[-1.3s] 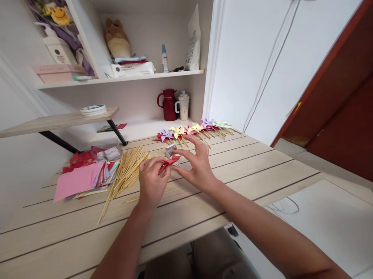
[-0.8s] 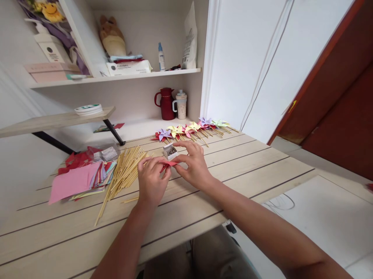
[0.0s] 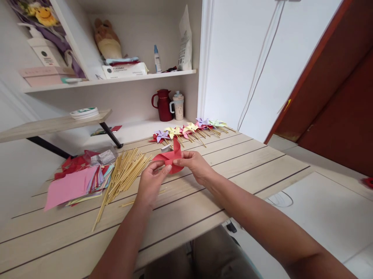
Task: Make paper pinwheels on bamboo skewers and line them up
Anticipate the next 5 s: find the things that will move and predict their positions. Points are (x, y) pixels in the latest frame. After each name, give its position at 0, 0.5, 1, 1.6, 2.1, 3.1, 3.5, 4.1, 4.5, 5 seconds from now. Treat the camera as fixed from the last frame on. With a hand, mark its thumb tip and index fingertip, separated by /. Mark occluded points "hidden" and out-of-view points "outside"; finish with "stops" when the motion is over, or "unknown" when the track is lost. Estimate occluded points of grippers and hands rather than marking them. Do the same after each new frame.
red paper pinwheel: (171, 158) (170, 159) (163, 164) (153, 160) (159, 162) (164, 161) (163, 161) (158, 162) (167, 163) (169, 163)
left hand: (172, 165)/(168, 162) (171, 165)/(167, 163) (162, 162)/(160, 163) (151, 161)/(151, 163) (157, 161)/(157, 164) (165, 162)/(163, 162) (163, 162)/(161, 163) (157, 163)/(156, 165) (168, 166)/(166, 165) (171, 165)/(168, 166)
right hand: (172, 162)/(172, 161) (171, 165)/(171, 164) (169, 163)/(170, 157) (170, 167)/(161, 162) (166, 170)/(165, 172) (169, 164)/(173, 170) (168, 165)/(172, 168) (175, 154)/(177, 143) (166, 169)/(167, 157) (169, 167)/(169, 166)

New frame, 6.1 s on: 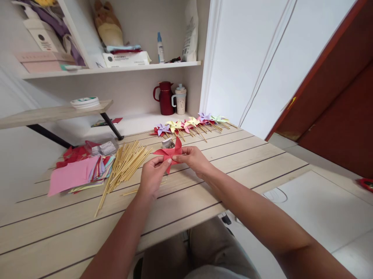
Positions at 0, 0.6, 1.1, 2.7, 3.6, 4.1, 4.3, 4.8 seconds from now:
red paper pinwheel: (171, 154) (171, 155) (168, 155) (169, 154) (156, 151) (149, 149) stops
left hand: (174, 159)/(172, 159) (173, 159)/(169, 160) (170, 158)/(165, 159) (170, 157)/(167, 158) (156, 153)/(154, 154) (149, 151)/(146, 155) stops
right hand: (171, 158)/(172, 157) (172, 159)/(172, 159) (170, 158)/(174, 158) (170, 158)/(173, 160) (173, 159)/(174, 156) (176, 164)/(177, 164) (178, 167)/(177, 168) (176, 164)/(175, 163)

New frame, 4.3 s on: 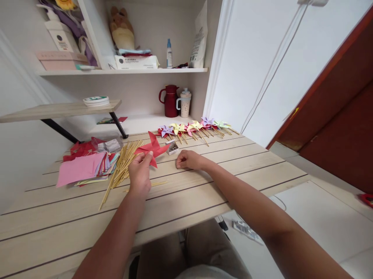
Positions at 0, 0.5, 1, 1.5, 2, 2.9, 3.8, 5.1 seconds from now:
red paper pinwheel: (154, 149) (153, 149) (155, 150) (158, 150) (159, 150) (158, 150) (162, 152) (163, 152)
left hand: (154, 151)/(151, 155) (153, 151)/(150, 154) (155, 152)/(152, 155) (158, 153)/(155, 155) (159, 153)/(156, 155) (159, 153)/(155, 156) (163, 155)/(159, 156) (164, 155)/(160, 156)
right hand: (180, 168)/(179, 169) (178, 165)/(176, 164) (173, 165)/(174, 164) (176, 165)/(177, 167) (177, 165)/(177, 167) (176, 165)/(173, 162) (180, 173)/(183, 170) (180, 166)/(177, 166)

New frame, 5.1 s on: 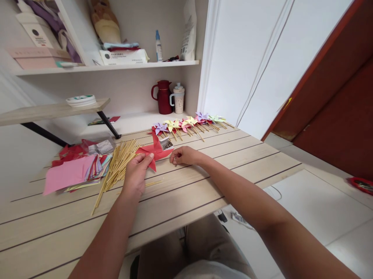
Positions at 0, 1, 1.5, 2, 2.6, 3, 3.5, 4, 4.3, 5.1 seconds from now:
small metal thumbtack: (175, 165) (176, 164) (177, 165) (175, 165) hidden hidden hidden (171, 152) (168, 155) (165, 157)
left hand: (156, 154)/(153, 156) (155, 154)/(152, 156) (156, 155)/(153, 158) (157, 155)/(154, 158) (157, 156)/(154, 159) (157, 157)/(154, 160) (157, 157)/(154, 160) (156, 156)/(155, 158) (156, 155)/(155, 157) (162, 156)/(160, 158)
right hand: (175, 164)/(172, 164) (182, 159)/(180, 157) (177, 168)/(176, 163) (177, 168)/(175, 164) (177, 168)/(175, 165) (177, 168)/(175, 166) (177, 166)/(177, 165) (171, 151)/(173, 152) (167, 154)/(169, 156) (164, 156)/(166, 159)

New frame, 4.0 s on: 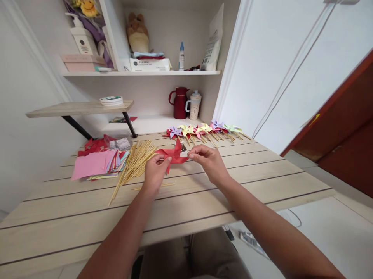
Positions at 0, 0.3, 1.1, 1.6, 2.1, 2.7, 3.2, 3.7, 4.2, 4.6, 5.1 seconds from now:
red paper pinwheel: (173, 156) (175, 154) (180, 155) (180, 155) (179, 154) (181, 154) stops
left hand: (173, 158)/(171, 160) (173, 156)/(171, 159) (178, 158)/(176, 160) (179, 160)/(178, 159) (180, 159)/(178, 157) (180, 159)/(180, 157) (180, 159)/(180, 159) (181, 158)/(180, 156) (180, 158)/(180, 156) (180, 159)/(179, 157) (181, 159)/(178, 160)
right hand: (189, 155)/(190, 155) (185, 157)/(187, 159) stops

